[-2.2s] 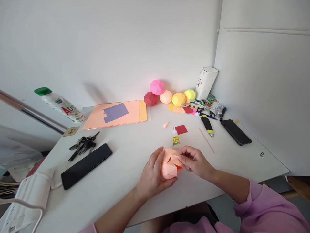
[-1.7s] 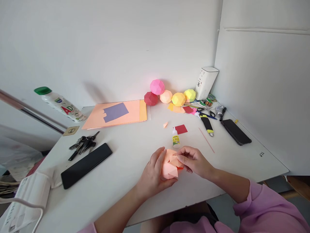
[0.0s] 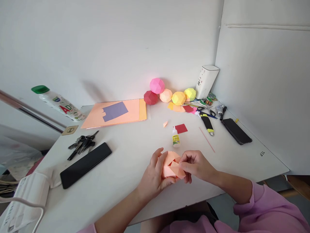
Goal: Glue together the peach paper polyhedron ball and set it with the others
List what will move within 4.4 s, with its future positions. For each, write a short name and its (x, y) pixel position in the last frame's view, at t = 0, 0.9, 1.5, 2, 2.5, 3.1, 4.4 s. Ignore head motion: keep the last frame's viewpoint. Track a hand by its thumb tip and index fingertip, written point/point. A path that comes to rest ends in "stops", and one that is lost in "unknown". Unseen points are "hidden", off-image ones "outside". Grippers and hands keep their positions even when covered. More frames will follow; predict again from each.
left hand: (174, 181)/(168, 151) (179, 185)/(171, 154) (175, 182)/(169, 152) (168, 169)/(169, 151) (173, 177)/(171, 153) (180, 186)/(170, 154) (182, 184)/(170, 154)
right hand: (180, 166)/(184, 166) (180, 163)/(181, 164) (177, 160)/(179, 162) (177, 161)/(177, 162) (178, 161)/(178, 162) (179, 157)/(182, 161) (172, 167)/(177, 169)

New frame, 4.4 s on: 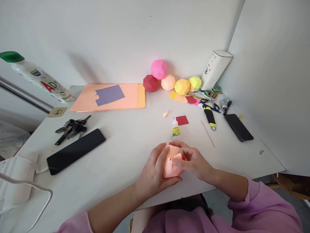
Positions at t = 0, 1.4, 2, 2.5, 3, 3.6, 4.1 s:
left hand: (180, 178)/(171, 147) (181, 176)/(171, 149) (183, 178)/(175, 150) (183, 178)/(174, 150) (182, 177)/(174, 149) (182, 177)/(171, 148) (176, 173)/(166, 144)
right hand: (172, 161)/(176, 163) (174, 161)/(177, 156) (174, 162)/(176, 164) (174, 160)/(179, 165) (174, 158)/(174, 162) (178, 154)/(179, 155) (174, 160)/(177, 163)

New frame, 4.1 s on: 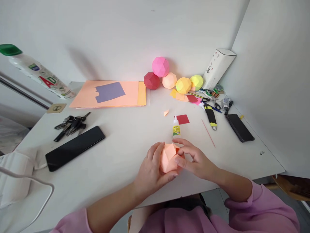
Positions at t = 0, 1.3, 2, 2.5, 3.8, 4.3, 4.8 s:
unfinished peach paper polyhedron ball: (171, 159) (170, 167) (170, 170) (170, 173) (171, 175) (171, 176) (171, 181)
left hand: (176, 172)/(166, 143) (170, 168)/(165, 177) (171, 172)/(168, 181) (172, 181)/(167, 184) (174, 174)/(173, 180) (174, 178)/(171, 183) (172, 182)/(175, 185)
right hand: (175, 159)/(177, 163) (175, 171)/(175, 174) (174, 178)/(178, 179) (172, 177)/(175, 180) (170, 185)/(175, 181) (169, 188)/(176, 182) (173, 179)/(176, 179)

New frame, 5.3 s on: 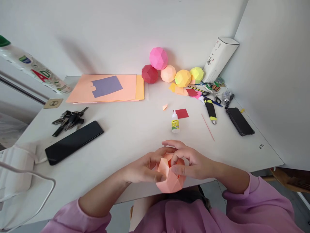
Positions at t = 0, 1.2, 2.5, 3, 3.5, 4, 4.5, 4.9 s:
unfinished peach paper polyhedron ball: (170, 173) (171, 154) (166, 148) (166, 146) (171, 146) (169, 147) (174, 152) (172, 155)
left hand: (167, 180)/(172, 178) (171, 177)/(163, 132) (170, 159)/(159, 131) (171, 160)/(160, 130) (171, 160)/(169, 138) (172, 161)/(171, 139) (180, 174)/(173, 145) (179, 172)/(169, 159)
right hand: (172, 171)/(173, 172) (176, 140)/(176, 148) (173, 152)/(174, 156) (173, 155)/(173, 158) (177, 148)/(177, 144) (177, 149)/(178, 149) (177, 154)/(182, 155) (180, 153)/(183, 156)

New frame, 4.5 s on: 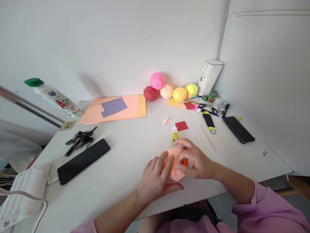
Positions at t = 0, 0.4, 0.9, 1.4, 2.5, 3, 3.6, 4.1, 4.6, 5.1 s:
unfinished peach paper polyhedron ball: (175, 164) (174, 167) (174, 166) (172, 173) (167, 185) (169, 174) (163, 172) stops
small glue bottle with yellow label: (175, 135) (175, 135) (175, 135) (175, 135) (175, 135) (175, 135) (179, 129) (166, 144) (162, 143) (161, 148)
left hand: (183, 186)/(173, 157) (182, 185)/(171, 171) (181, 181)/(171, 162) (177, 182)/(173, 162) (168, 180)/(173, 186) (163, 164)/(162, 171) (163, 159)/(161, 164) (160, 154)/(158, 161) (161, 159)/(163, 162) (161, 159)/(164, 161)
right hand: (178, 166)/(183, 166) (181, 164)/(184, 167) (183, 170)/(186, 171) (181, 170)/(183, 172) (173, 174)/(178, 177) (186, 128)/(185, 127) (179, 133)/(181, 127) (167, 147)/(166, 139) (162, 148)/(164, 139) (162, 159)/(163, 144)

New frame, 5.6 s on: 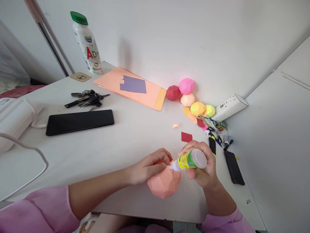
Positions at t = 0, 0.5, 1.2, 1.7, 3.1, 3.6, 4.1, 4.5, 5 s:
unfinished peach paper polyhedron ball: (164, 180) (164, 180) (164, 180) (164, 180) (165, 181) (165, 182) (165, 182) (164, 182) (165, 186)
small glue bottle with yellow label: (188, 161) (188, 163) (188, 152) (182, 148) (186, 147) (185, 147) (185, 149) (192, 139) (187, 149)
left hand: (169, 166)/(168, 169) (168, 167)/(168, 170) (168, 167)/(167, 170) (167, 166)/(167, 169) (169, 169)/(167, 170) (168, 170)/(167, 170) (169, 170)/(166, 171) (169, 171)/(166, 170) (162, 188)/(169, 179)
right hand: (190, 176)/(190, 158) (189, 179)/(189, 159) (192, 151)/(188, 149) (185, 140)/(179, 141) (190, 140)/(184, 139) (189, 139)/(184, 138) (188, 142)/(182, 141) (198, 135)/(195, 131) (182, 152)/(186, 154)

